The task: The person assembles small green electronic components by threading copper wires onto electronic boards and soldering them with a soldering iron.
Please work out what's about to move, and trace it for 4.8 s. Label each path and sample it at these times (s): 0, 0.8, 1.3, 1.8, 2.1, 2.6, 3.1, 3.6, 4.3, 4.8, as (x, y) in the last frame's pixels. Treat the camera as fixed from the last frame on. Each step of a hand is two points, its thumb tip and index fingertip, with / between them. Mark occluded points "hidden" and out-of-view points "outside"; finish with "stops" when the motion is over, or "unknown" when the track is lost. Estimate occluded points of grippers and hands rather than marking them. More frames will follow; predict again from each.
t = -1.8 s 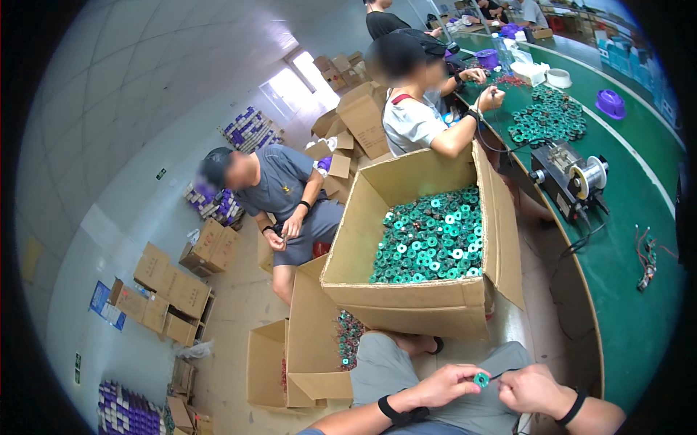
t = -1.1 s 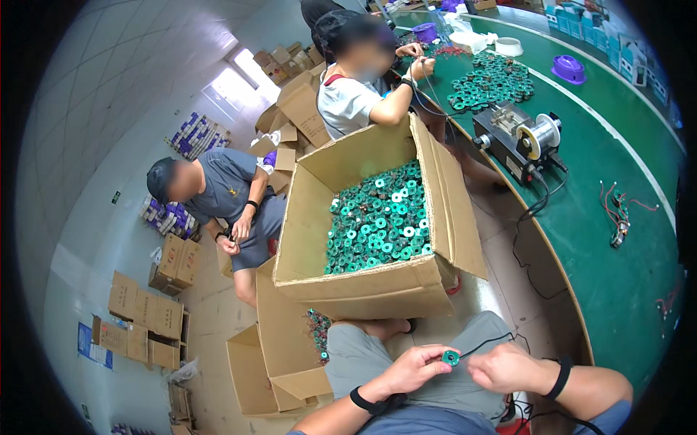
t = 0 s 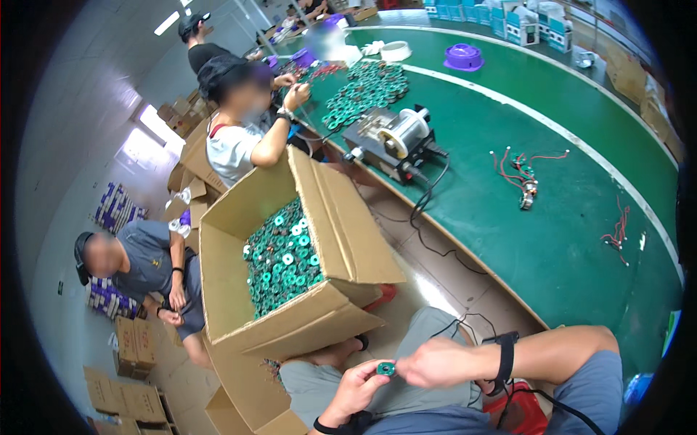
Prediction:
green ring circuit board with coil and wires: (386, 369) (383, 368) (391, 362) (396, 361) (399, 359) (392, 359) (403, 363) (381, 366) (384, 371) (374, 370)
left hand: (389, 379)/(394, 366) (387, 376)/(390, 360) (397, 370)/(398, 356) (399, 369)/(401, 355) (401, 368)/(402, 354) (396, 368)/(398, 355) (405, 373)/(407, 357) (388, 374)/(388, 358) (390, 378)/(387, 362) (381, 376)/(378, 362)
right hand: (405, 379)/(411, 374) (409, 373)/(415, 369) (414, 371)/(421, 369) (422, 364)/(425, 365) (420, 360)/(422, 361) (424, 366)/(422, 366) (429, 375)/(431, 373) (414, 373)/(420, 367) (412, 373)/(418, 366) (404, 377)/(406, 372)

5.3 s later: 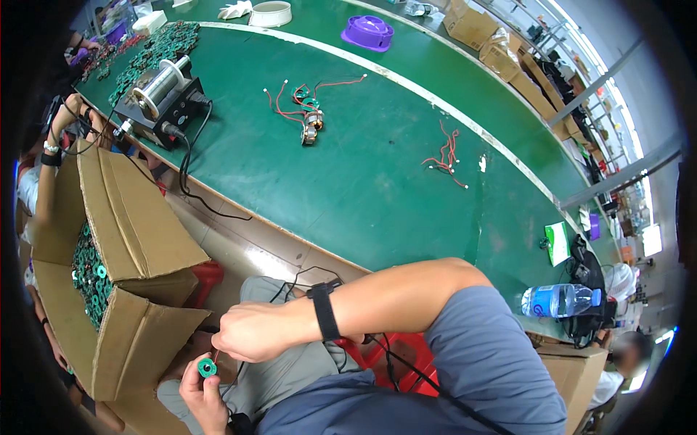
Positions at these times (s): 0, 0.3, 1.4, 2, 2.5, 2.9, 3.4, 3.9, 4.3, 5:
green ring circuit board with coil and wires: (207, 368) (207, 369) (220, 368) (217, 367) (219, 370) (218, 369) (212, 369) (222, 364) (226, 360) (227, 361)
left hand: (211, 371)/(206, 356) (211, 372)/(209, 358) (233, 373)/(220, 356) (232, 373)/(217, 356) (233, 374)/(219, 357) (233, 374)/(217, 356) (229, 374)/(213, 356) (236, 371)/(221, 353) (240, 368)/(228, 350) (238, 368)/(228, 349)
right hand: (234, 359)/(236, 350) (234, 370)/(236, 363) (246, 369)/(251, 363) (245, 363)/(249, 356) (247, 362)/(251, 356) (250, 361)/(258, 354) (227, 360)/(229, 358) (251, 361)/(249, 356) stops

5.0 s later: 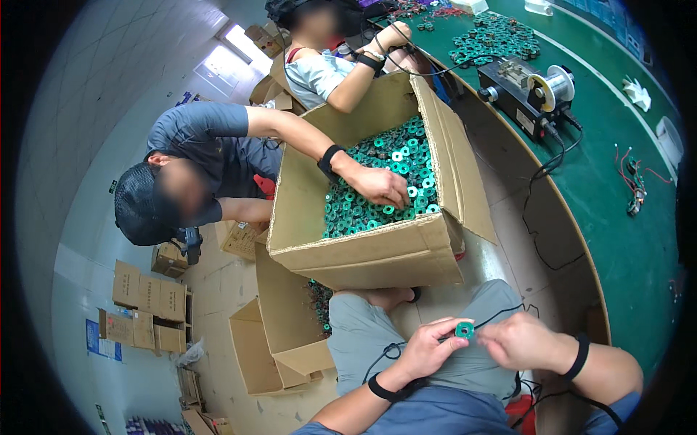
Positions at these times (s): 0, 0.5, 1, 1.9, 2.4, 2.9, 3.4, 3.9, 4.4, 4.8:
green ring circuit board with coil and wires: (465, 331) (468, 331) (466, 332) (456, 335) (447, 329) (366, 291) (399, 155) hidden hidden hidden
left hand: (466, 341)/(471, 322) (469, 342)/(474, 323) (469, 343)/(474, 324) (461, 342)/(464, 323) (448, 340)/(455, 316) (377, 310)/(379, 277) (402, 165)/(401, 153) (403, 144)/(395, 135) (398, 150)/(390, 142) (397, 155)/(387, 144)
right hand: (490, 343)/(487, 342) (492, 341)/(495, 339) (488, 344)/(489, 344) (487, 341)/(490, 341) (491, 345)/(493, 341) (492, 341)/(499, 342) (499, 343)/(501, 343) (500, 350)/(502, 348) (504, 337)/(509, 340) (505, 340)/(511, 342)

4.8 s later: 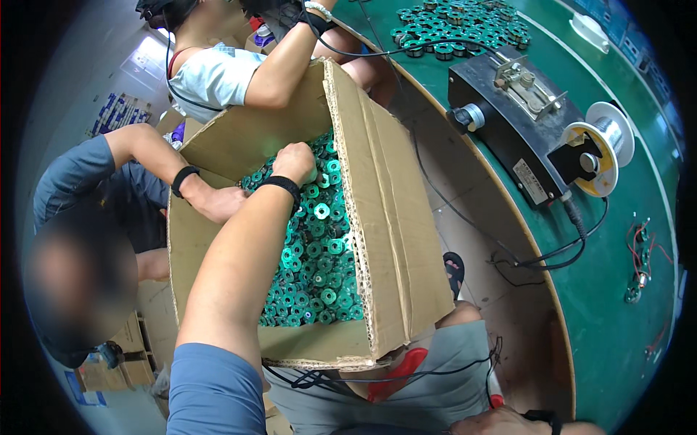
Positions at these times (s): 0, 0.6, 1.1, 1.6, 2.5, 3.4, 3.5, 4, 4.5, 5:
green ring circuit board with coil and wires: (634, 294) (634, 294) (634, 294) (634, 294) (447, 402) (435, 412) (433, 413) (426, 419) (414, 417) (420, 429)
left hand: (316, 178)/(302, 162) (231, 392)/(235, 375) (314, 338)/(314, 326) (330, 331)/(324, 329) (373, 422)/(377, 405) (419, 407)/(426, 406) (417, 414)/(426, 409) (419, 419)/(428, 402) (411, 422)/(420, 407) outside/(423, 413)
right hand: outside (435, 432)/(441, 428) (592, 375)/(594, 364) (621, 307)/(644, 289) (445, 405)/(443, 387) outside/(451, 434) outside/(438, 427) outside/(441, 421) (445, 420)/(449, 413) (451, 433)/(459, 426)

